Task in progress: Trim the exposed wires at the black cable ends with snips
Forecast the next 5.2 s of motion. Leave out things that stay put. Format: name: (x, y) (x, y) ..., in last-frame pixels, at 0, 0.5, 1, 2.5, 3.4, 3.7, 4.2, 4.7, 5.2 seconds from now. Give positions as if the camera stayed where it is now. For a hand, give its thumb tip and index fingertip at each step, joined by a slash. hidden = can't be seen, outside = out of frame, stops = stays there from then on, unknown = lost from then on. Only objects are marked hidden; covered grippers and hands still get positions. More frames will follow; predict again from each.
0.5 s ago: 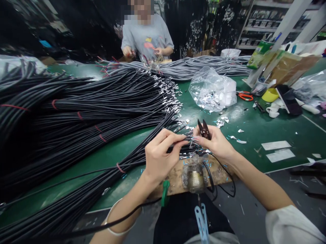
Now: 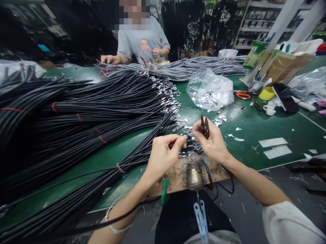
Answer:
dark metal snips: (205, 128) (204, 148) (212, 125) (211, 136) (210, 135) (208, 133) (204, 145) (209, 138) (209, 138)
left hand: (186, 137)/(184, 151) (185, 139)/(184, 148) (183, 137)/(183, 141) (182, 137)/(182, 148) (182, 138)/(181, 151) (182, 137)/(181, 151) (184, 139)/(183, 148) (184, 139)/(184, 141) (182, 139)/(182, 143)
right hand: (195, 129)/(198, 132) (195, 139)/(190, 140) (204, 121)/(201, 125) (193, 134)/(192, 132) (192, 133)/(190, 131) (192, 132)/(191, 134) (194, 138)/(192, 136) stops

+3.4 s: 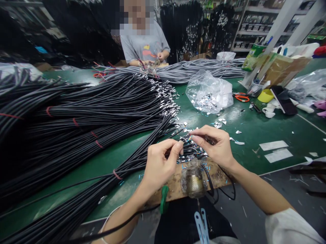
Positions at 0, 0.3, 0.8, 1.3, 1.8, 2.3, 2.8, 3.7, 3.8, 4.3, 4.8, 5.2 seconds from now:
dark metal snips: (210, 140) (208, 138) (205, 151) (210, 143) (209, 143) (211, 142) (206, 143) (195, 137) (196, 129) (194, 131) (191, 133) (191, 139)
black cable: hidden hidden hidden hidden hidden hidden hidden (160, 128) (160, 126) (167, 134) (162, 138) (160, 139)
left hand: (182, 143)/(180, 157) (181, 142)/(181, 157) (184, 144)/(182, 154) (183, 145)/(184, 146) (182, 144)/(182, 148) (183, 145)/(183, 149) (183, 144)/(183, 148) (157, 134)/(159, 129) (158, 131)/(159, 126) (171, 131)/(173, 130) (172, 134)/(173, 131) (169, 136)/(168, 133)
right hand: (192, 138)/(189, 136) (192, 137)/(191, 139) (194, 143)/(192, 141) (195, 139)/(193, 139) (196, 141)/(191, 141) (195, 139)/(193, 139) (193, 144)/(190, 142) (192, 137)/(186, 135) (191, 130)/(185, 128) (181, 132)/(179, 129) (180, 134)/(178, 122) (181, 137)/(172, 134)

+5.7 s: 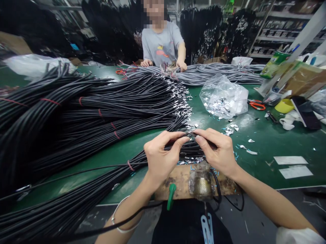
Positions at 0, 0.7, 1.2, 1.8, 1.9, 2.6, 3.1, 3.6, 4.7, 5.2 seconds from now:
dark metal snips: (208, 142) (214, 135) (214, 131) (216, 140) (228, 131) (214, 134) (208, 151) (209, 144) (209, 144) (212, 138)
black cable: (177, 138) (181, 142) (182, 142) (182, 140) (183, 138) (184, 142) (181, 142) (179, 140) (178, 139) (178, 143)
left hand: (185, 137)/(184, 135) (188, 141)/(189, 143) (188, 139)/(190, 145) (190, 135)/(189, 147) (188, 135)/(189, 144) (191, 142)/(192, 145) (187, 140)/(187, 142) (185, 140)/(188, 136) (183, 139)/(186, 139) (188, 139)/(189, 145)
right hand: (197, 138)/(190, 133) (195, 139)/(196, 142) (194, 141)/(196, 143) (216, 132)/(206, 130) (217, 128)/(209, 123) (196, 138)/(194, 139) (196, 144)/(192, 145) (197, 140)/(188, 136) (198, 139)/(191, 134) (197, 138)/(197, 134)

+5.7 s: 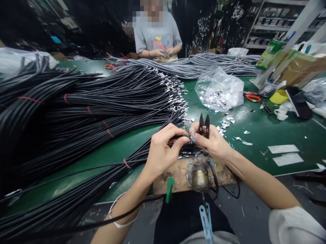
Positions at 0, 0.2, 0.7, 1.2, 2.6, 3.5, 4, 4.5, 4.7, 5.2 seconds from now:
dark metal snips: (204, 127) (205, 124) (217, 118) (207, 127) (208, 124) (213, 127) (212, 130) (212, 146) (212, 131) (208, 140)
left hand: (188, 136)/(187, 140) (186, 132)/(185, 145) (182, 130)/(181, 145) (186, 133)/(183, 147) (188, 137)/(189, 139) (183, 131)/(182, 147) (186, 134)/(185, 145) (184, 133)/(186, 138) (184, 134)/(185, 137) (187, 138)/(187, 138)
right hand: (190, 134)/(194, 138) (192, 130)/(195, 134) (202, 117)/(203, 123) (191, 137)/(193, 137) (192, 135)/(196, 136) (200, 122)/(199, 127) (195, 131)/(193, 133) (195, 137)/(193, 136) (196, 131)/(192, 132) (195, 137)/(190, 136)

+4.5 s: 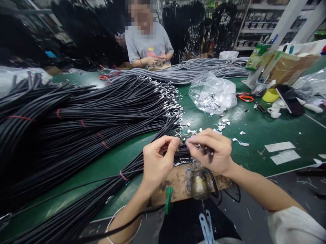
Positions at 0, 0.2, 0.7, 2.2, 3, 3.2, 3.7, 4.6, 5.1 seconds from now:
dark metal snips: (206, 150) (206, 135) (202, 145) (202, 154) (206, 131) (205, 141) (206, 143) (202, 133) (203, 145)
black cable: (173, 143) (172, 142) (174, 144) (171, 142) (175, 146) (177, 145) (175, 146) (166, 139) (171, 147)
left hand: (179, 139)/(181, 145) (179, 141)/(180, 143) (182, 144)/(182, 144) (176, 140)/(180, 138) (182, 145)/(185, 144) (182, 145)/(186, 149) (182, 146)/(186, 143) (173, 142)/(175, 134) (181, 147)/(181, 150)
right hand: (190, 143)/(187, 142) (190, 137)/(186, 138) (189, 143)/(184, 143) (195, 142)/(186, 135) (189, 141)/(188, 146) (189, 140)/(187, 142) (189, 142)/(187, 144) (193, 134)/(189, 123) (189, 142)/(187, 143)

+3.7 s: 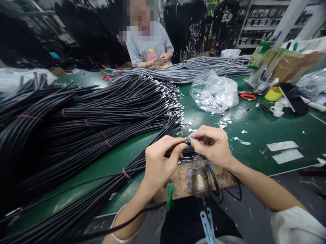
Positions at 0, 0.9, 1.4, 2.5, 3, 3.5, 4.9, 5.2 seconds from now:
dark metal snips: (207, 141) (203, 131) (204, 143) (200, 144) (199, 144) (202, 143) (201, 140) (204, 139)
black cable: (177, 144) (168, 137) (173, 145) (167, 145) (168, 146) (169, 142) (176, 146) (174, 145)
left hand: (183, 145)/(187, 142) (175, 140)/(176, 133) (182, 145)/(182, 148) (171, 143)/(170, 148) (171, 145)/(172, 150) (173, 140)/(177, 151) (183, 143)/(185, 150) (180, 143)/(182, 152)
right hand: (191, 140)/(188, 143) (194, 132)/(190, 122) (190, 141)/(188, 142) (185, 142)/(176, 140) (185, 142)/(177, 140) (187, 141)/(181, 137) (194, 139)/(191, 141) unknown

